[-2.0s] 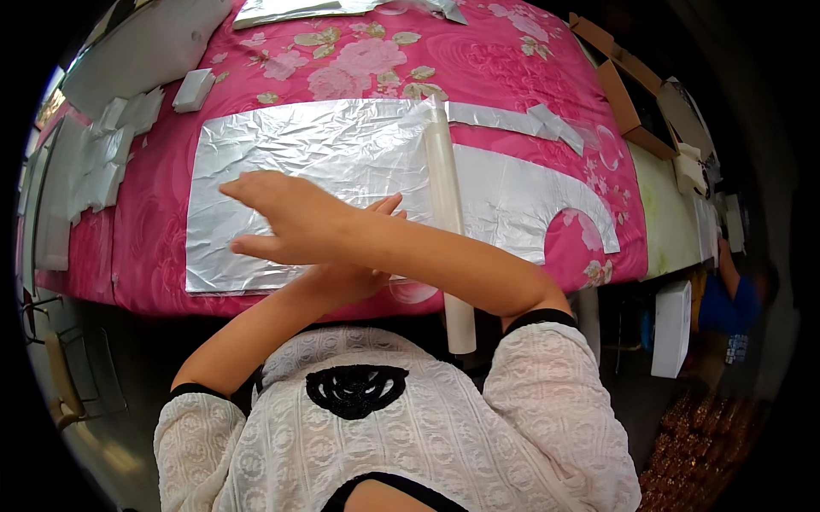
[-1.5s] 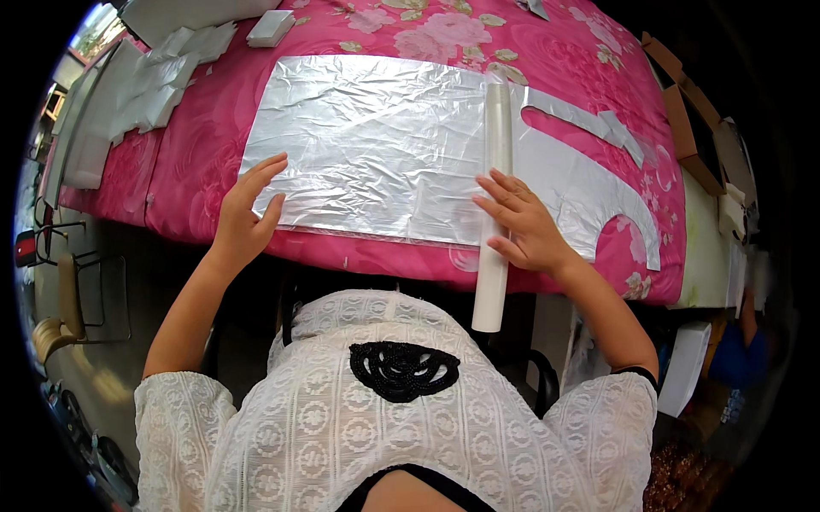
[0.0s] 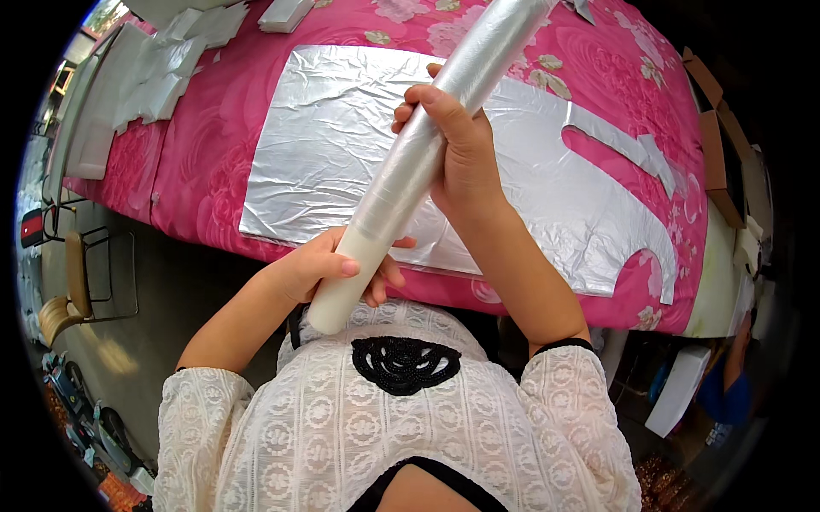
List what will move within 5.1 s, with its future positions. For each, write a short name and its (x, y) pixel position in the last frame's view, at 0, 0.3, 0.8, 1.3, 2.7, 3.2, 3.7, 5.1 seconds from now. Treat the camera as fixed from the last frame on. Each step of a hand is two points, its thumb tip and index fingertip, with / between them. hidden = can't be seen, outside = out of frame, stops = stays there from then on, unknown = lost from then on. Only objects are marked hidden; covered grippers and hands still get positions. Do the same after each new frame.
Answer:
white plastic pipe: (420, 147) (421, 178) (392, 234) (387, 241) (451, 175) (537, 151) (489, 77) (490, 76)
thin translucent plastic apron: (433, 125) (435, 157) (422, 209) (427, 203) (459, 153) (461, 167) (459, 184) (467, 149)
left hand: (365, 267)/(409, 239) (395, 219)/(404, 231) (351, 296)/(361, 284) (342, 308)/(355, 284) (442, 307)/(455, 228) (423, 290)/(458, 221) (422, 309)/(469, 268) (458, 218)/(458, 158)
right hand: (426, 87)/(429, 69) (420, 140)/(430, 131) (525, 113)/(517, 116) (513, 123)/(515, 133) (467, 199)/(470, 160) (567, 203)/(575, 168) (507, 90)/(498, 60) (477, 173)/(482, 194)

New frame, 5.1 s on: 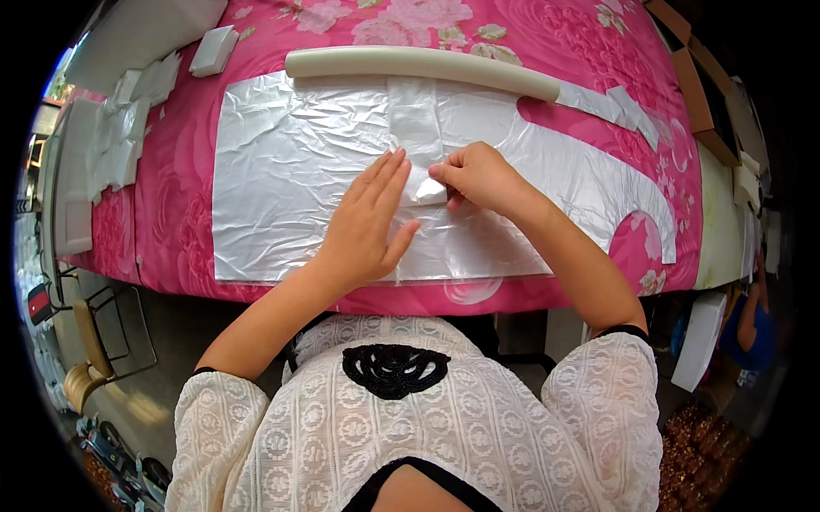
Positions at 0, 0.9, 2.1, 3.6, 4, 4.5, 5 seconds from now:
thin translucent plastic apron: (416, 147) (418, 147) (415, 204) (395, 164) (282, 295) (259, 95) (265, 27)
left hand: (417, 224)/(403, 161) (401, 208)/(414, 165) (392, 258)/(407, 203) (344, 255)/(353, 240) (298, 307)/(309, 311) (240, 90)/(248, 88) (270, 42)/(263, 14)
right hand: (432, 169)/(443, 189) (457, 164)/(421, 128) (444, 221)/(431, 207) (369, 183)/(362, 138) (261, 311)/(248, 280) (282, 119)/(268, 71) (330, 104)/(176, 31)

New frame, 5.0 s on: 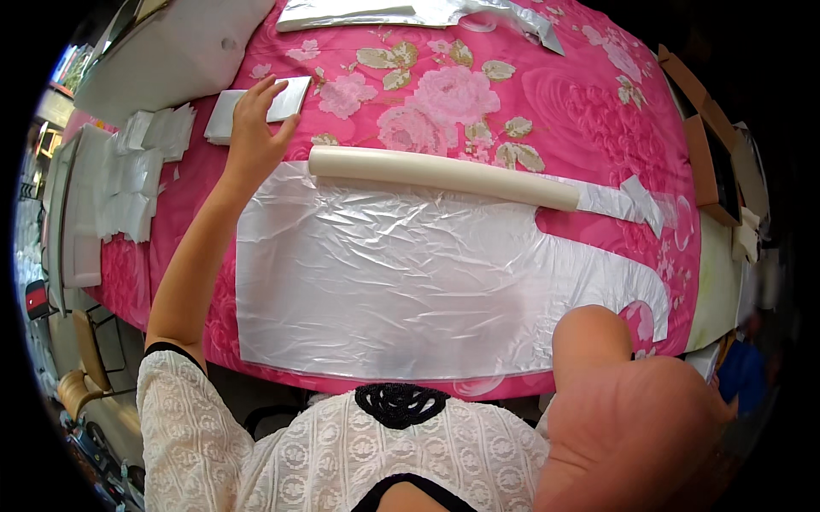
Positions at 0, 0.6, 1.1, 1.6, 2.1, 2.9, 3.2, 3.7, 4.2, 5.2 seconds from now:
white plastic pipe: (446, 174) (455, 164) (490, 279) (515, 292) (534, 316) (517, 297) stops
thin translucent plastic apron: (436, 275) (436, 275) (436, 275) (485, 286) (458, 263) (435, 271) (430, 272) (435, 273) (394, 226) (389, 243)
left hand: (292, 115)/(285, 81) (375, 279)/(385, 245) (503, 341)/(513, 293) (525, 352)/(539, 308) (409, 319)/(409, 319) (492, 325)/(506, 282) (487, 329)/(498, 276) (489, 333)/(498, 277) (493, 323)/(502, 276) (376, 272)/(358, 221)
right hand: (435, 467)/(363, 509) (504, 195)/(505, 158) (553, 297)/(565, 264) (656, 296)/(659, 297) (490, 418)/(508, 399) (496, 400)/(510, 387) (514, 280)/(523, 286) (645, 187)/(631, 170) (281, 296)/(286, 247) (585, 167)/(612, 152)

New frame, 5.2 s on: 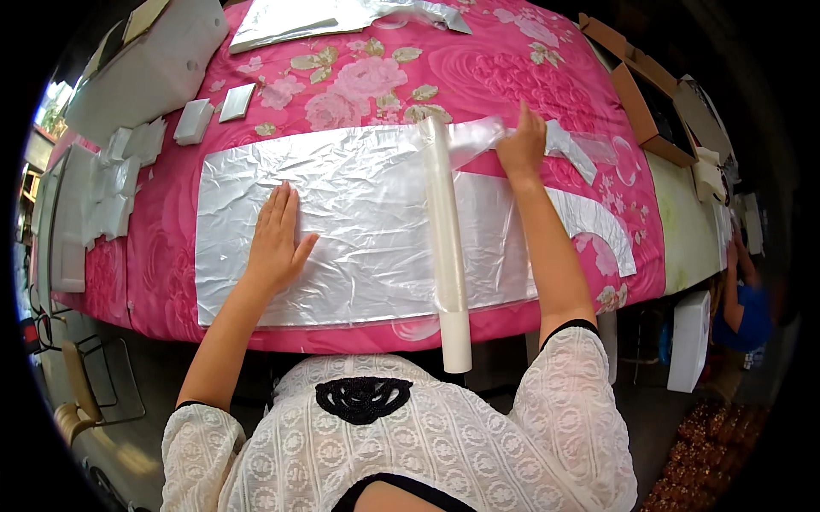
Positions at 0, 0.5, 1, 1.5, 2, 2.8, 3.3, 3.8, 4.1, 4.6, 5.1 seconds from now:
white plastic pipe: (446, 237) (446, 237) (269, 274) (207, 262) (255, 253) (291, 301) (291, 303) (290, 352) (331, 305) (338, 231) (338, 231)
thin translucent plastic apron: (331, 220) (324, 227) (242, 255) (207, 240) (264, 223) (303, 272) (304, 275) (434, 186) (388, 205) (382, 202) (387, 197)
left hand: (313, 235)/(293, 191) (290, 244)/(264, 200) (218, 293)/(195, 252) (245, 352)/(204, 316) (274, 369)/(287, 334) (282, 369)/(288, 361) (285, 371)/(287, 357) (254, 407)/(265, 390) (269, 337)/(275, 301) (327, 308)/(336, 277) (342, 348)/(358, 284)
right hand: (501, 122)/(524, 102) (484, 277)/(477, 225) (239, 364)/(218, 326) (192, 270)/(185, 217) (241, 186)/(261, 174) (341, 159)/(342, 167) (332, 191)/(337, 195) (496, 123)/(495, 126) (448, 128)/(449, 130) (432, 130)/(432, 132) (437, 122)/(443, 122)

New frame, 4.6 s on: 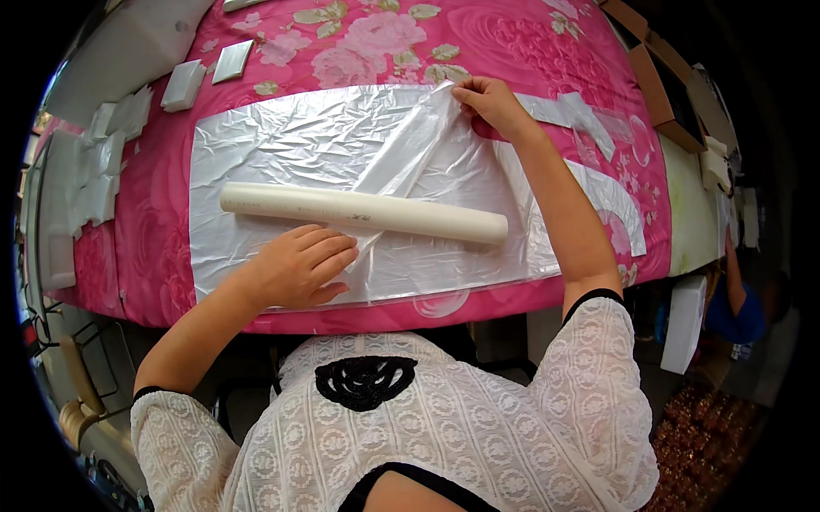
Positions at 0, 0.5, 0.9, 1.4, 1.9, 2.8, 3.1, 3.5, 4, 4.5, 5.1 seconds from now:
white plastic pipe: (364, 210) (364, 210) (389, 204) (449, 166) (506, 153) (418, 152) (430, 142) (416, 175) (416, 120) stops
thin translucent plastic apron: (400, 166) (405, 161) (396, 170) (396, 178) (399, 185) (394, 210) (397, 201) (399, 218) (400, 213) (401, 239) (396, 199)
left hand: (340, 283)/(352, 250) (357, 326)/(373, 256) (359, 330)/(371, 260) (384, 291)/(396, 220) (386, 304)/(401, 235) (395, 315)/(412, 262) (401, 327)/(415, 271) (389, 320)/(418, 282) (395, 321)/(424, 297) (381, 333)/(405, 315) (368, 239)/(366, 202)
right hand: (452, 91)/(451, 93) (457, 84)/(462, 84) (432, 230)/(427, 187) (492, 224)/(502, 178) (519, 187)/(531, 152) (436, 168)/(427, 135) (452, 163)/(447, 129) (461, 189)/(448, 154) (460, 132)/(447, 97) (420, 279)/(397, 260) (422, 223)/(419, 224)

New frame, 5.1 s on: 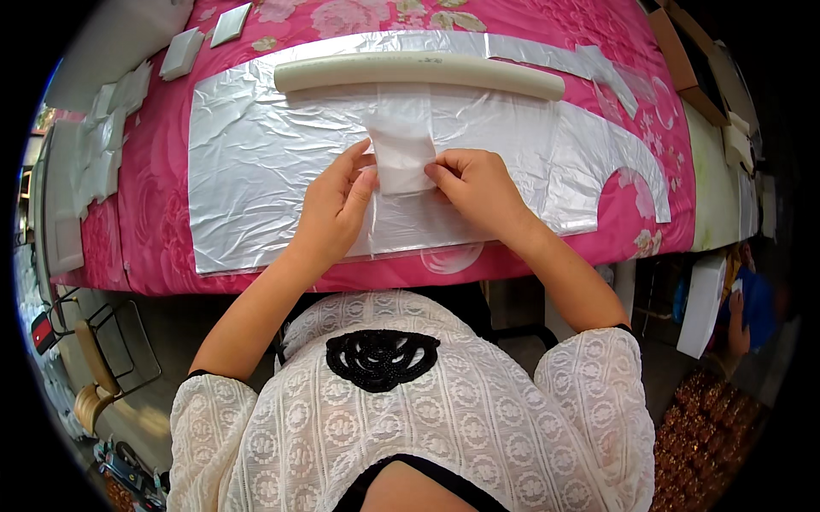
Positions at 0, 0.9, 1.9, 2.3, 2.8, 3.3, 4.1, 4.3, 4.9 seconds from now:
white plastic pipe: (420, 69) (420, 69) (420, 69) (420, 69) (420, 69) (420, 69) (420, 69) (416, 73) (456, 175)
thin translucent plastic apron: (402, 147) (405, 137) (393, 152) (399, 152) (389, 152) (284, 284) (236, 23) stops
left hand: (371, 190)/(370, 152) (400, 199)/(405, 148) (378, 171)/(348, 128) (409, 188)/(390, 120) (416, 205)/(374, 131) (294, 294)/(309, 292) (234, 264)/(217, 232) (238, 262)/(224, 227) (469, 226)/(471, 152)
right hand: (431, 172)/(428, 174) (429, 172)/(414, 140) (411, 150)/(429, 172) (406, 151)/(430, 169) (421, 170)/(423, 135) (271, 291)/(252, 260) (248, 36)/(275, 18) (344, 68)/(346, 41) (500, 195)/(503, 154)

